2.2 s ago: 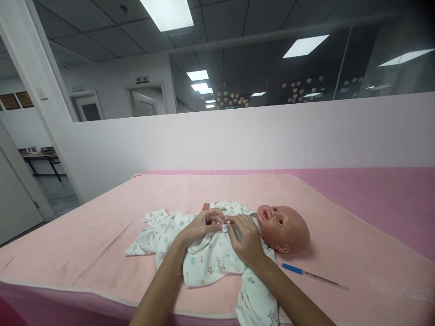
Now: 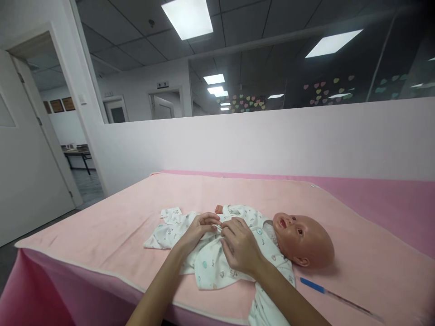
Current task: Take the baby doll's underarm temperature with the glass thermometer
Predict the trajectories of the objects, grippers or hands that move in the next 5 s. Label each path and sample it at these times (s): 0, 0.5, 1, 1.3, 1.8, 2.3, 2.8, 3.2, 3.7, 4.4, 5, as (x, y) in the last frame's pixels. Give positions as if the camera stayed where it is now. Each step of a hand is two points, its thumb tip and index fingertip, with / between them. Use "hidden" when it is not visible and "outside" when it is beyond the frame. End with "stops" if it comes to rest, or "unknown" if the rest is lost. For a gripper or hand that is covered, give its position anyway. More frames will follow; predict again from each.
glass thermometer with blue cap: (338, 298) (338, 298) (338, 298) (338, 298) (338, 298) (338, 298) (338, 298) (338, 298) (338, 298) (336, 295) (327, 288)
left hand: (217, 230)/(220, 220) (224, 235)/(222, 232) (224, 237)/(220, 228) (223, 238)/(220, 223) (224, 243)/(223, 225) (222, 232)/(222, 222) (222, 233)/(222, 224) (221, 230)/(221, 227) (218, 241)/(220, 233) (207, 233)/(212, 235) (205, 232)/(210, 237)
right hand: (225, 239)/(223, 239) (227, 229)/(226, 234) (227, 230)/(226, 235) (227, 230)/(227, 235) (228, 230)/(227, 236) (224, 237)/(221, 234) (221, 238)/(216, 231) (222, 234)/(217, 231) (227, 233)/(220, 237) (348, 301)/(344, 292) (326, 275)/(321, 290)

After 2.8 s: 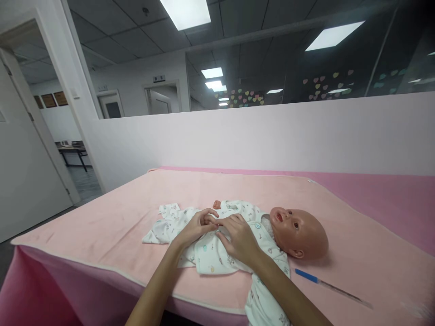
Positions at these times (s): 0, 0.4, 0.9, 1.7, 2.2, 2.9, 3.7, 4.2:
glass thermometer with blue cap: (332, 287) (332, 287) (332, 287) (329, 285) (321, 279) (331, 218) (346, 196) (387, 215)
left hand: (220, 227)/(219, 219) (219, 225)/(219, 222) (216, 235)/(218, 227) (205, 228)/(210, 230) stops
right hand: (219, 232)/(214, 226) (220, 229)/(214, 226) (224, 228)/(218, 232) (340, 290)/(336, 282) (319, 266)/(315, 281) (321, 189)/(309, 202) (293, 207)/(280, 216) (322, 204)/(299, 219)

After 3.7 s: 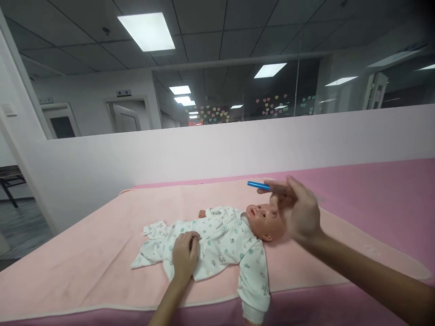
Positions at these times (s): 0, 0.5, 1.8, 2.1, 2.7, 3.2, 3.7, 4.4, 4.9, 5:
glass thermometer with blue cap: (279, 189) (292, 195) (294, 197) (301, 189) (308, 190) (278, 245) (291, 249) (293, 252) stops
left hand: (196, 238)/(200, 240) (196, 239)/(201, 241) (197, 240)/(201, 243) (197, 240)/(201, 242) (198, 240)/(202, 242) (196, 240)/(201, 241) (237, 222)/(243, 215) (238, 223)/(240, 221) (234, 222)/(236, 221) (234, 222)/(235, 221)
right hand: (258, 201)/(251, 209) (271, 196)/(261, 208) (281, 189)/(267, 199) (270, 187)/(260, 197) (275, 196)/(268, 207) (277, 225)/(273, 237) (291, 232)/(289, 240) (238, 222)/(229, 215) stops

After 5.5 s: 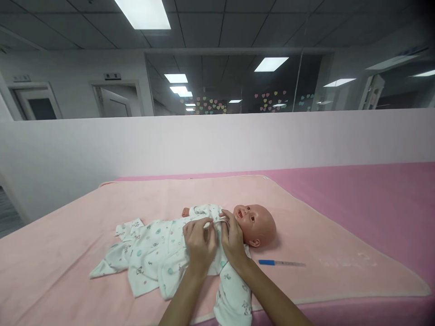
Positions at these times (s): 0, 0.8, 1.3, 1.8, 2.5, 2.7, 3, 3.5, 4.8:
left hand: (209, 226)/(212, 223) (203, 239)/(207, 240) (201, 236)/(206, 237) (199, 240)/(204, 238) (186, 253)/(190, 256) (185, 249)/(189, 251) (186, 247)/(190, 244) (190, 251)/(193, 246) (190, 250)/(194, 248)
right hand: (225, 223)/(221, 213) (212, 240)/(203, 239) (210, 238)/(203, 233) (210, 237)/(205, 241) (213, 236)/(210, 238) stops

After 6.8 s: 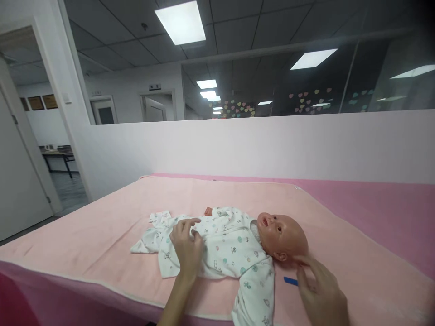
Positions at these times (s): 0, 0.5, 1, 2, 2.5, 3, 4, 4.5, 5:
glass thermometer with blue cap: (299, 284) (324, 294) hidden hidden hidden hidden hidden hidden hidden
left hand: (192, 233)/(200, 222) (237, 232)/(242, 231) (225, 212)/(228, 219) (197, 209)/(205, 209) (224, 204)/(223, 203) unknown
right hand: (301, 267)/(296, 260) (342, 300)/(332, 289) unknown

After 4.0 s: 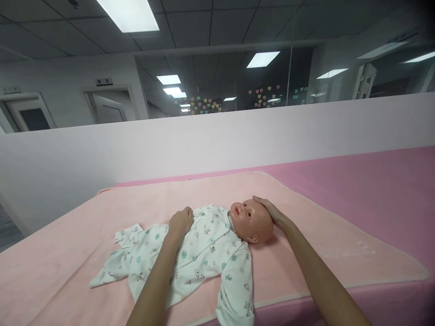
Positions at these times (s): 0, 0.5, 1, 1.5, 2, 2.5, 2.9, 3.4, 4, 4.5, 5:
right hand: (253, 197)/(246, 205) (254, 198)/(246, 206) (266, 191)/(262, 191) (255, 198)/(249, 201) (254, 199)/(251, 202) (253, 198)/(248, 202) (255, 195)/(249, 200) (267, 189)/(260, 193) (255, 196)/(250, 199) (256, 196)/(250, 200) (252, 200)/(245, 204)

